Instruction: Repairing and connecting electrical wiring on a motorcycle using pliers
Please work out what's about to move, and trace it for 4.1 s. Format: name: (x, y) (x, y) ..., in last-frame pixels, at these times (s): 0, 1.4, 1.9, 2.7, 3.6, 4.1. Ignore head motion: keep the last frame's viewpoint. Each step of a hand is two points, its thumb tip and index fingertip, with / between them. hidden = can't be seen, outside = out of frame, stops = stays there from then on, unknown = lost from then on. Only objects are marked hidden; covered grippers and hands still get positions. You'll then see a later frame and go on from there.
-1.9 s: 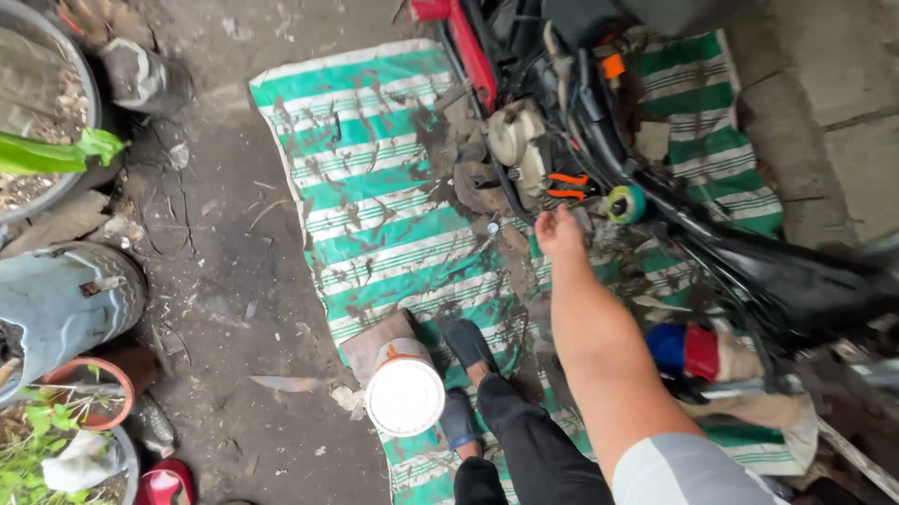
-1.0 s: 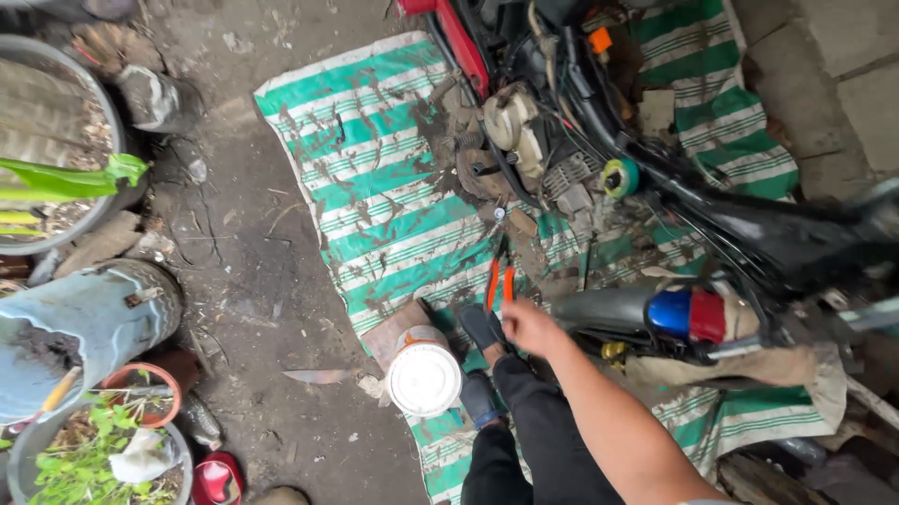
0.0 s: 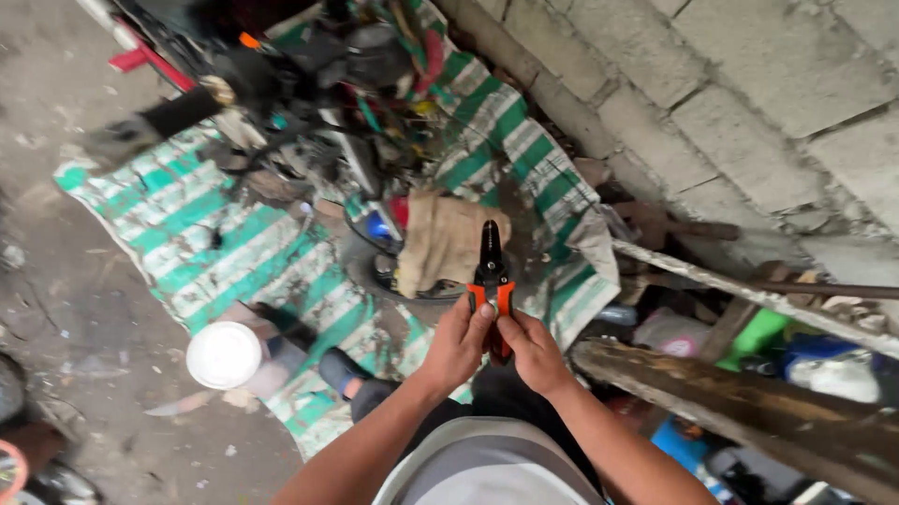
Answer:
orange-handled wire stripper pliers: (492, 285) (550, 47) (517, 39) (434, 54) (385, 63) (395, 75)
left hand: (495, 301)/(500, 323) (530, 29)/(524, 56) (514, 76)/(510, 95) (416, 68)/(409, 71) (426, 105)/(419, 110) (418, 109)/(406, 114)
right hand: (496, 314)/(491, 345) (568, 81)/(543, 77) (538, 39)/(517, 53) (451, 43)/(437, 60) (392, 59)/(388, 66) (401, 73)/(396, 84)

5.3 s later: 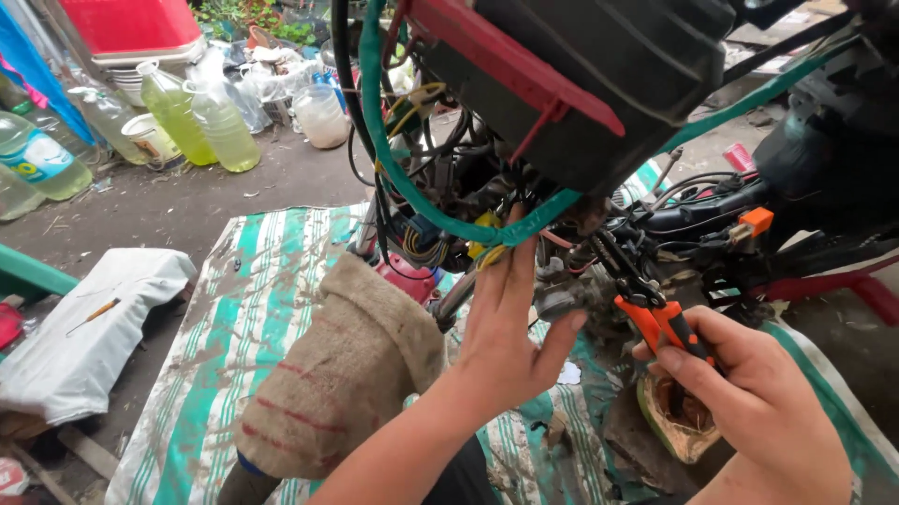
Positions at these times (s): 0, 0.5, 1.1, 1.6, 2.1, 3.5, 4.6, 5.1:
orange-handled wire stripper pliers: (646, 307) (676, 321) (763, 422) (760, 431) (754, 436) (662, 287) (636, 369) (640, 379)
left hand: (579, 316)/(531, 232) (560, 303)/(572, 250) (547, 307)/(561, 245) (540, 259)/(542, 206) (545, 208)/(558, 209) (540, 206)/(551, 229) (510, 332)/(522, 298) (607, 378)/(629, 320)
right hand: (663, 344)/(639, 344) (681, 363)/(657, 357) (773, 465)/(790, 431) (761, 478)/(760, 445) (757, 481)/(755, 451) (696, 348)/(739, 372) (623, 432)/(668, 471) (681, 447)/outside

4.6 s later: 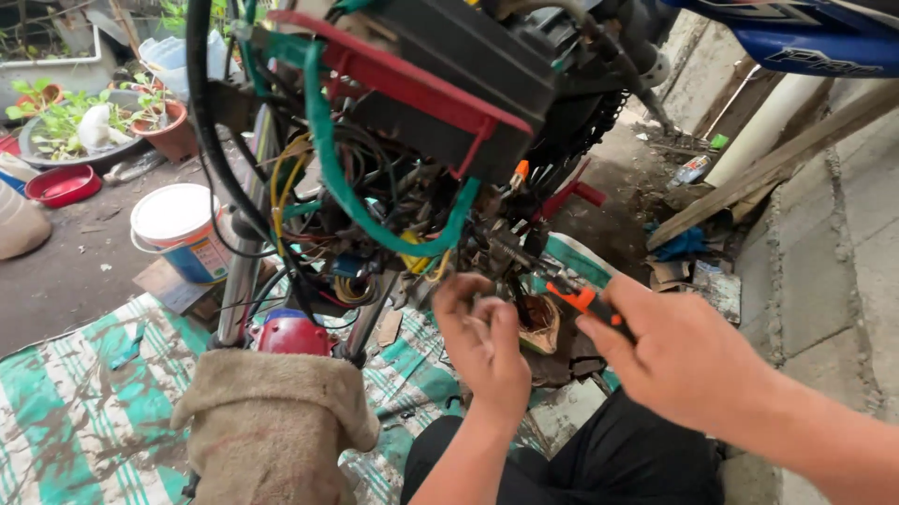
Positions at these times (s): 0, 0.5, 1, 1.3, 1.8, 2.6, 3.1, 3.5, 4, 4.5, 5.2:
orange-handled wire stripper pliers: (569, 288) (582, 290) (572, 236) (522, 186) (493, 183) (482, 170) (500, 167) (506, 188) (533, 210) (569, 281) (510, 269)
left hand: (495, 307)/(481, 280) (568, 300)/(552, 257) (485, 278)/(444, 232) (464, 239)/(427, 204) (461, 196)/(468, 205) (438, 208)/(460, 206) (448, 195)/(468, 215) (442, 193)/(455, 221) (436, 200)/(444, 193) (432, 211)/(434, 200) (443, 243)/(426, 246)
right hand: (585, 332)/(622, 337) (623, 317)/(653, 340) (633, 295)/(662, 294) (608, 234)/(619, 224) (658, 225)/(653, 242) (623, 191)/(626, 208) (602, 212)/(593, 201) (539, 224)/(549, 221) (563, 251)/(535, 192) (573, 346)/(536, 278) (546, 305)/(478, 277)

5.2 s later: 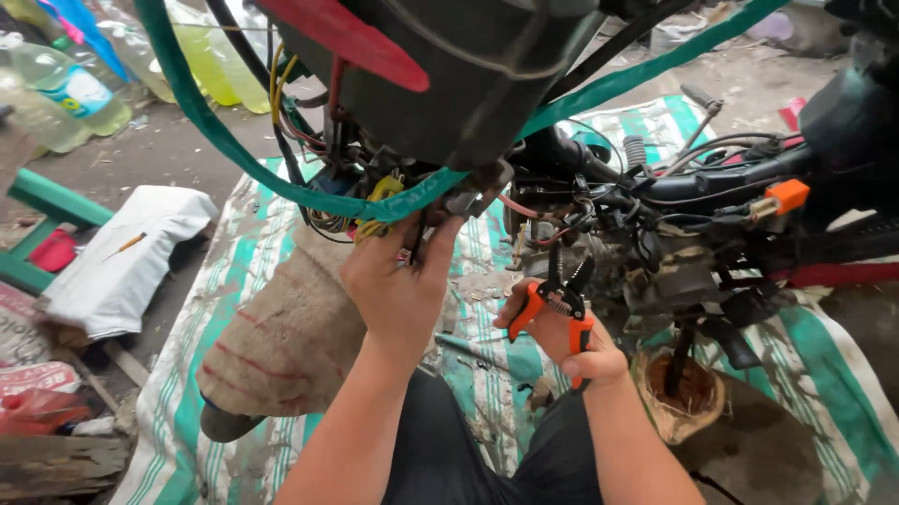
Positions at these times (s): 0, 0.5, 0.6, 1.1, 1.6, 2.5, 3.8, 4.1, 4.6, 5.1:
orange-handled wire stripper pliers: (559, 304) (570, 345) (570, 336) (562, 327) (558, 325) (654, 316) (574, 253) (557, 266) (554, 307) (527, 343)
left hand: (456, 222)/(431, 214) (439, 203)/(447, 210) (441, 205)/(449, 198) (459, 194)/(452, 176) (446, 188)/(448, 168) (468, 202)/(449, 186) (516, 241)/(451, 161) (526, 241)/(472, 179) (504, 236)/(454, 190) (487, 234)/(465, 211)
right hand: (567, 378)/(518, 288) (581, 382)/(528, 333) (581, 375)/(532, 324) (578, 363)/(521, 315) (576, 362)/(516, 312) (641, 353)/(597, 288) (573, 297)/(525, 237) (547, 309)/(528, 228) (539, 348)/(512, 256) (512, 382)/(495, 291)

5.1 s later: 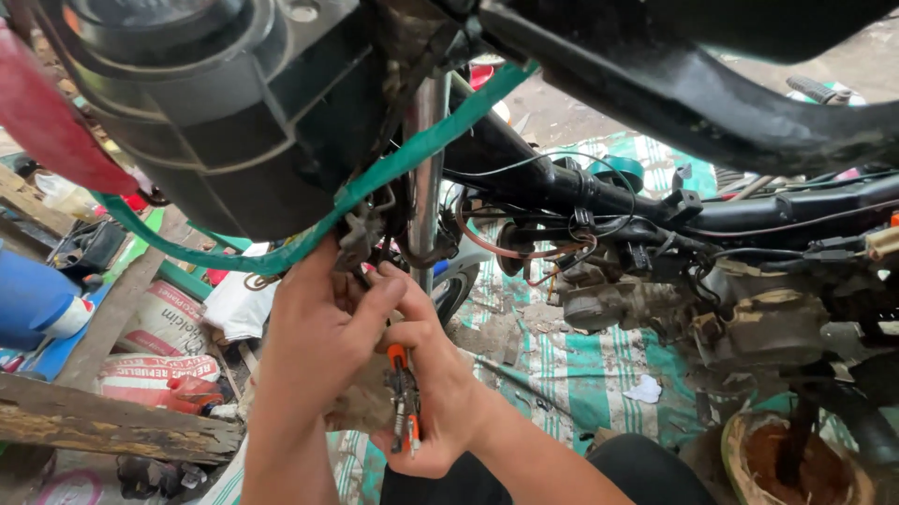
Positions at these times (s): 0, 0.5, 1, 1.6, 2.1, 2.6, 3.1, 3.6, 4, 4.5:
orange-handled wire stripper pliers: (403, 397) (401, 386) (404, 378) (496, 272) (454, 244) (484, 294) (489, 351) (512, 343) (560, 419) hidden
black electrical connector on a cable: hidden hidden hidden hidden (384, 242) (420, 235) (439, 285) (449, 309) (444, 316) (451, 312)
left hand: (391, 278)/(379, 255) (386, 297)/(369, 215) (373, 287)/(358, 210) (405, 266)/(380, 184) (397, 279)/(394, 209) (385, 294)/(366, 215) (441, 323)/(440, 269) (461, 319)/(443, 294) (451, 328)/(436, 317) (456, 320)/(457, 321)
right hand: (381, 437)/(369, 339) (375, 434)/(376, 328) (379, 411)/(381, 329) (466, 327)/(458, 195) (433, 305)/(404, 211) (444, 344)/(445, 252) (460, 403)/(457, 321) (483, 374)/(485, 303) (518, 420)/(535, 372) (592, 476)/(589, 449)

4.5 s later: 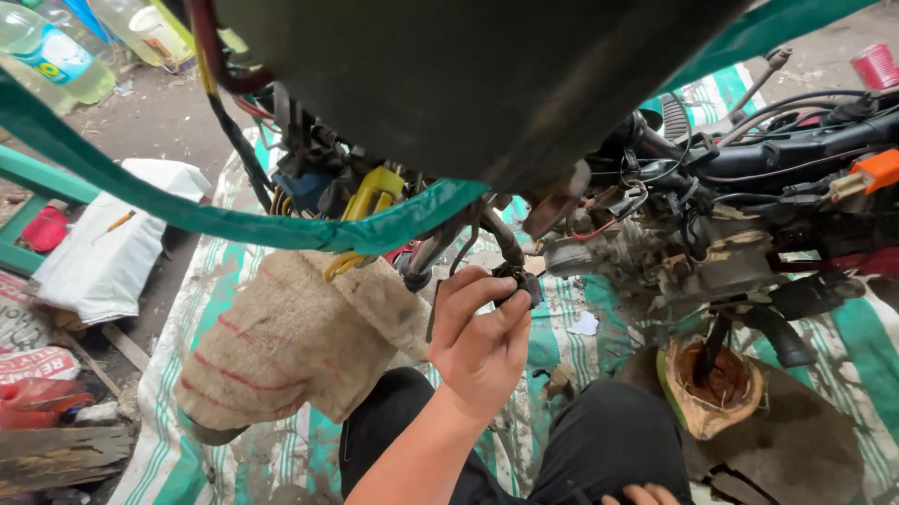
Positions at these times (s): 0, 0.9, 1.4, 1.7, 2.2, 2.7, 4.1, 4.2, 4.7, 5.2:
black electrical connector on a cable: (518, 285) (528, 273) (540, 267) (547, 267) (553, 270) (557, 267) (562, 263) (562, 263) (564, 259) (590, 247)
left hand: (523, 294)/(530, 297) (504, 296)/(507, 296) (503, 284)/(503, 255) (513, 259)/(503, 229) (513, 257)/(504, 225) (517, 257)/(509, 223) (523, 248)/(516, 220) (520, 249)/(518, 220) (513, 258)/(528, 231) (511, 274)/(531, 248)
right hand: (592, 422)/(586, 398) (561, 280)/(540, 245) (577, 267)/(551, 235) (582, 264)/(551, 235) (588, 264)/(556, 236) (591, 260)/(561, 233) (596, 259)/(565, 232) (597, 258)/(568, 231) (597, 253)/(572, 226) (639, 253)/(596, 211)

